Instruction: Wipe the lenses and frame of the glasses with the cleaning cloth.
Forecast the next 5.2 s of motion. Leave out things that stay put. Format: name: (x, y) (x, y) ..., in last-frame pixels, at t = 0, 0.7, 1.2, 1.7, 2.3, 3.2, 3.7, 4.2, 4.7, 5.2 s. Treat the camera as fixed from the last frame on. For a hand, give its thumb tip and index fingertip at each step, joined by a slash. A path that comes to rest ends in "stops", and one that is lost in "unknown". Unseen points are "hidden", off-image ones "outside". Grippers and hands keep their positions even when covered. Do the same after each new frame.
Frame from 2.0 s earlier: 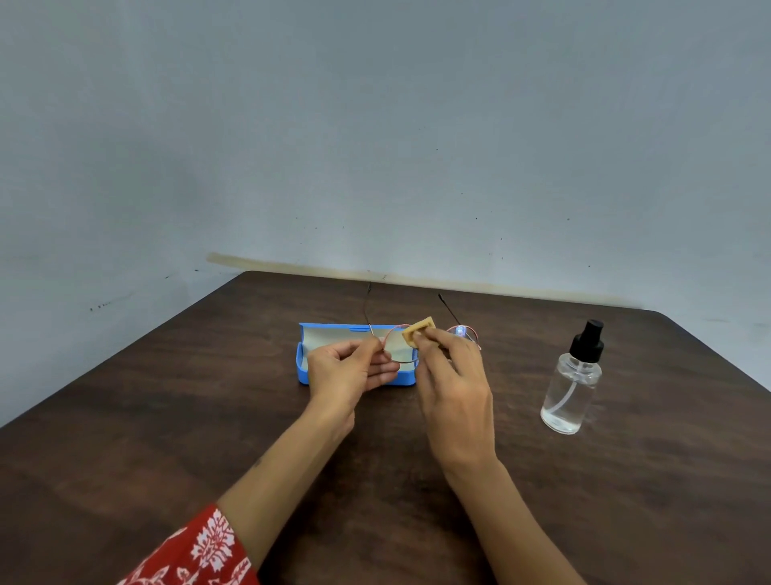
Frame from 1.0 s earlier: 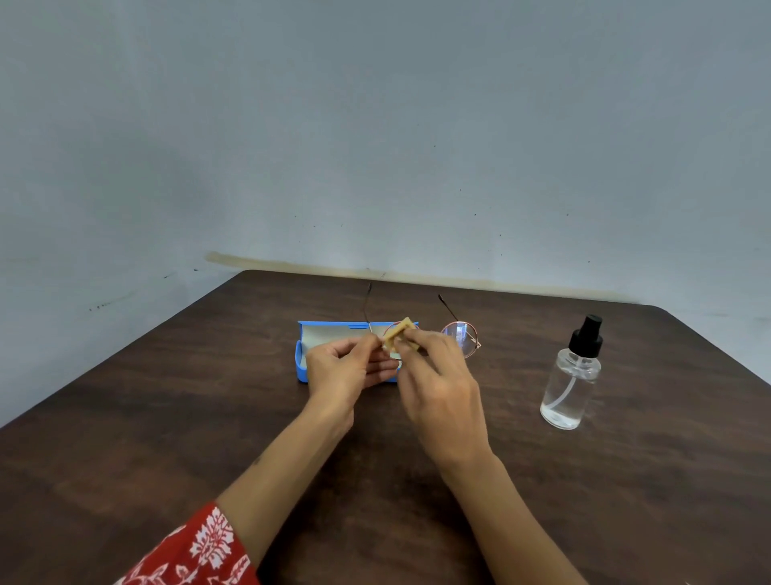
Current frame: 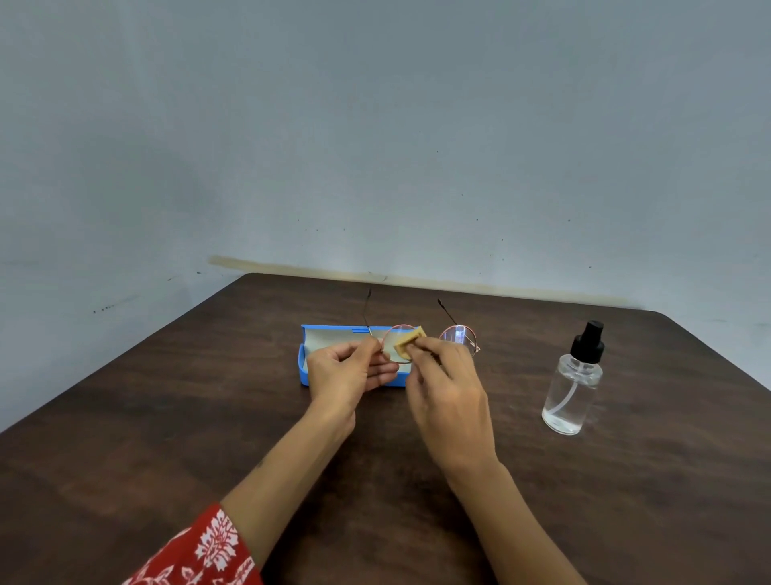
yellow cleaning cloth: (408, 341) (419, 338) (425, 336) (433, 338) (459, 331) (470, 327) (467, 329) (461, 330) (450, 336) (443, 342)
left hand: (380, 343)/(386, 352) (382, 345)/(388, 354) (381, 348)/(388, 354) (376, 341)/(382, 347) (371, 340)/(377, 343) (373, 340)/(380, 345) (373, 340)/(380, 346) (374, 340)/(380, 346) (370, 339)/(377, 345) (369, 338)/(373, 343)
right hand: (417, 371)/(414, 350) (424, 368)/(423, 347) (430, 368)/(429, 344) (437, 369)/(437, 349) (463, 360)/(464, 336) (479, 364)/(470, 327) (470, 358)/(466, 332) (464, 357)/(462, 333) (452, 362)/(450, 339) (444, 365)/(442, 343)

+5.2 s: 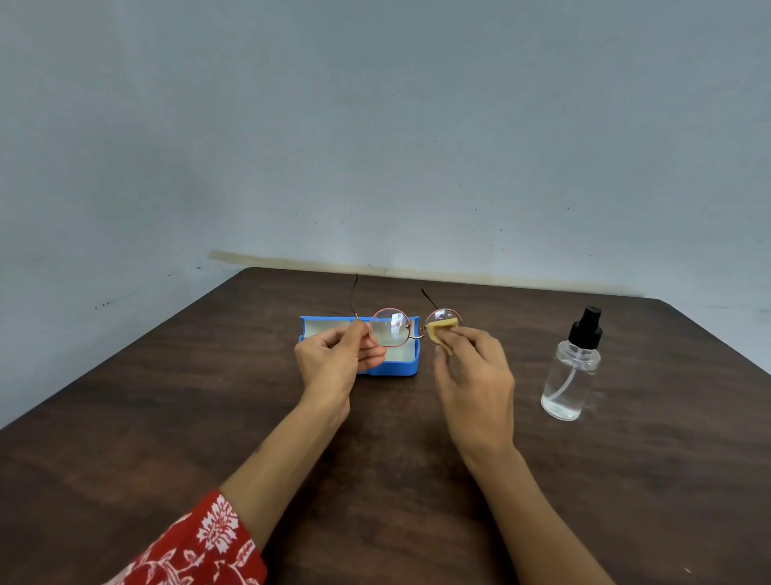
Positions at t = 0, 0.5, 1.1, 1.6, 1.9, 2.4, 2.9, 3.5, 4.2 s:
yellow cleaning cloth: (441, 330) (439, 330) (431, 333) (434, 334) (454, 318) (457, 319) (456, 321) (426, 331) (427, 344)
right hand: (442, 353)/(440, 331) (441, 354)/(436, 334) (433, 355)/(431, 336) (436, 355)/(434, 335) (455, 343)/(456, 321) (459, 346)/(459, 324) (457, 348)/(458, 325) (432, 353)/(430, 334) (430, 366)/(427, 349)

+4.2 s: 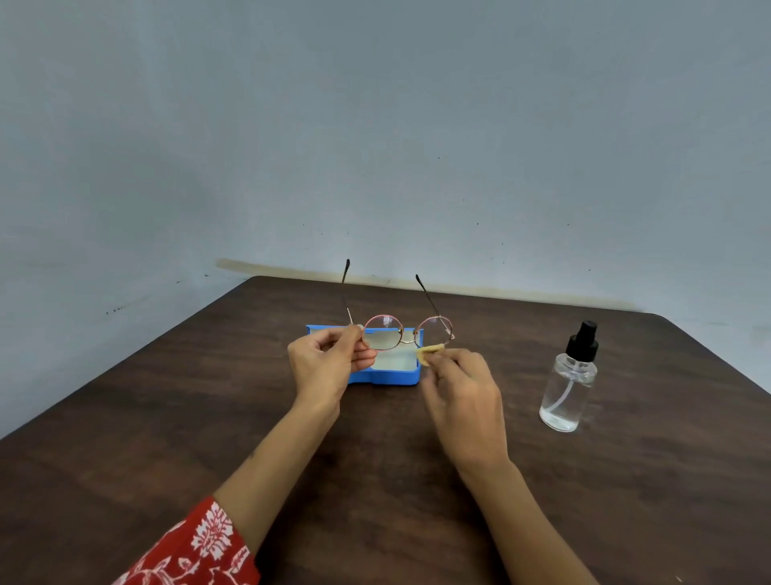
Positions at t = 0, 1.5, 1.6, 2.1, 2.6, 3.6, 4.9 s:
round metal-frame glasses: (408, 334) (409, 367) (407, 366) (404, 367) (413, 380) (417, 389) (418, 382)
yellow cleaning cloth: (429, 353) (460, 364) (467, 361) (455, 360) (459, 365) (469, 350) (468, 357)
left hand: (361, 328)/(364, 336) (359, 355)/(355, 338) (359, 356)/(355, 338) (353, 355)/(350, 337) (365, 373)/(365, 367) (370, 383)/(370, 374) (370, 379)/(370, 372)
right hand: (432, 375)/(429, 358) (477, 360)/(472, 359) (484, 359)/(479, 358) (464, 360)/(467, 345) (455, 363)/(461, 351) (465, 344)/(475, 332) (463, 354)/(472, 340)

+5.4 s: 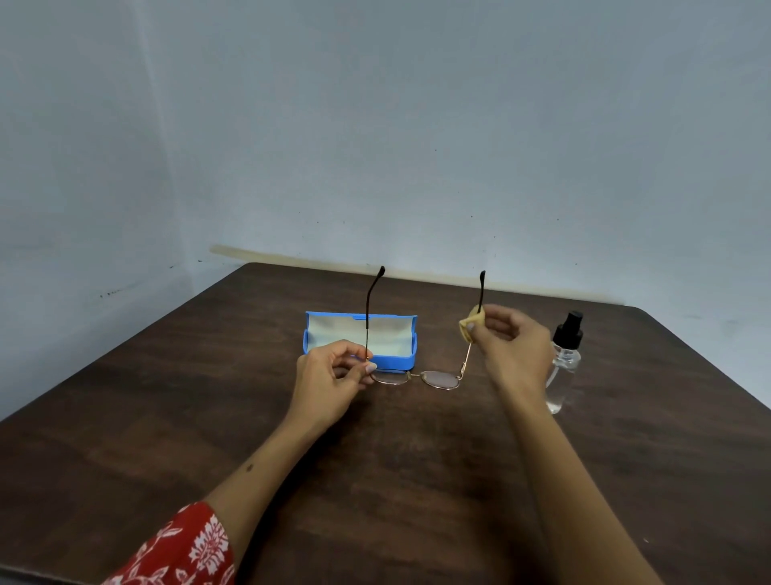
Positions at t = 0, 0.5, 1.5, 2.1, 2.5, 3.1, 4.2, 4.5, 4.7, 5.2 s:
yellow cleaning cloth: (471, 323) (474, 320) (483, 279) (419, 295) (372, 351) (371, 329) (377, 289) (371, 327) (379, 285) (379, 290)
right hand: (467, 323)/(477, 309) (468, 317)/(479, 302) (483, 267)/(490, 260) (427, 309)/(425, 284) (369, 349)/(376, 333) (370, 329)/(372, 310) (376, 289)/(381, 276) (370, 323)/(372, 308) (378, 280)/(384, 267) (379, 289)/(385, 274)

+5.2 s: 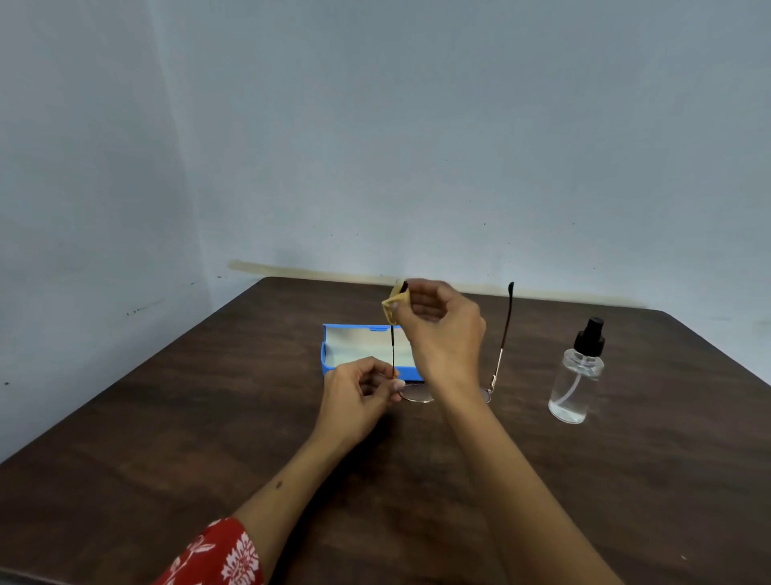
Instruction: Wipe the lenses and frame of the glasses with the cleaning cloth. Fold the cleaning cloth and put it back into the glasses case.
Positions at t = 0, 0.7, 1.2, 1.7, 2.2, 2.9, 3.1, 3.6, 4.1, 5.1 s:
round metal-frame glasses: (442, 388) (442, 389) (443, 389) (442, 384) (445, 391) (463, 394) (484, 405) (490, 420) stops
yellow cleaning cloth: (395, 303) (392, 304) (396, 300) (384, 329) (402, 290) (522, 379) (532, 383) (531, 400) (485, 436) (347, 472)
left hand: (395, 381)/(395, 379) (391, 381)/(394, 380) (393, 381)/(395, 381) (386, 379)/(394, 375) (395, 382)/(398, 381) (416, 389)/(413, 386) (438, 398)/(439, 394) (449, 417)/(444, 402) (409, 403)/(410, 384) (335, 444)/(333, 450)
right hand: (395, 302)/(401, 287) (391, 304)/(398, 291) (393, 295)/(401, 284) (380, 327)/(383, 313) (403, 289)/(416, 275) (518, 371)/(527, 361) (527, 375)/(535, 364) (527, 395)/(535, 386) (488, 447)/(494, 402) (341, 438)/(335, 432)

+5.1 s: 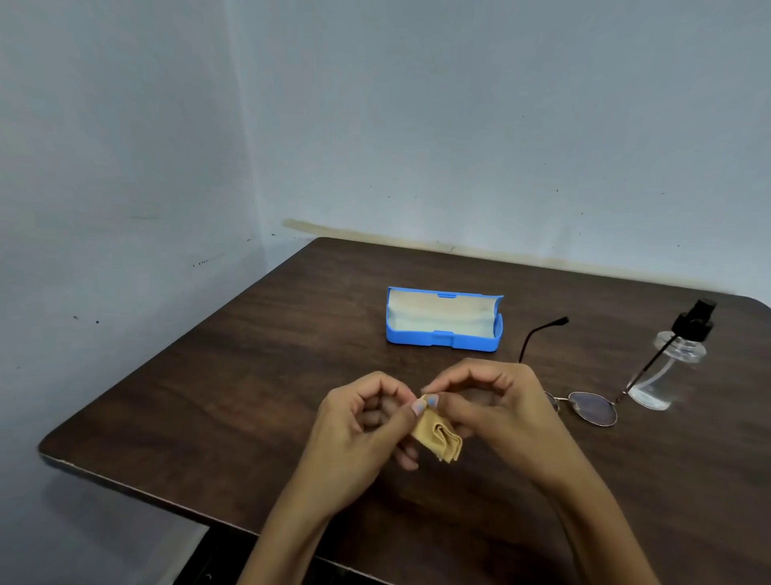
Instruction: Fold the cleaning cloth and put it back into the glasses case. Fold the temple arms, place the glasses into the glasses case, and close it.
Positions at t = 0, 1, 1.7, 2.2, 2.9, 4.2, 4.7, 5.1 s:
yellow cleaning cloth: (436, 432) (366, 417) (423, 314) (443, 319) (439, 324) (448, 326) stops
left hand: (425, 404)/(420, 409) (344, 408)/(344, 415) (367, 310)/(370, 318) (399, 307)/(398, 316) (393, 315)/(397, 310) (508, 374)/(505, 363) (512, 372)/(513, 365) (516, 379)/(514, 383)
right hand: (427, 399)/(424, 392) (389, 419)/(392, 404) (470, 305)/(476, 312) (483, 311)/(490, 314) (485, 322)/(487, 312) (635, 395)/(619, 373) (630, 396)/(615, 390) (621, 392)/(611, 391)

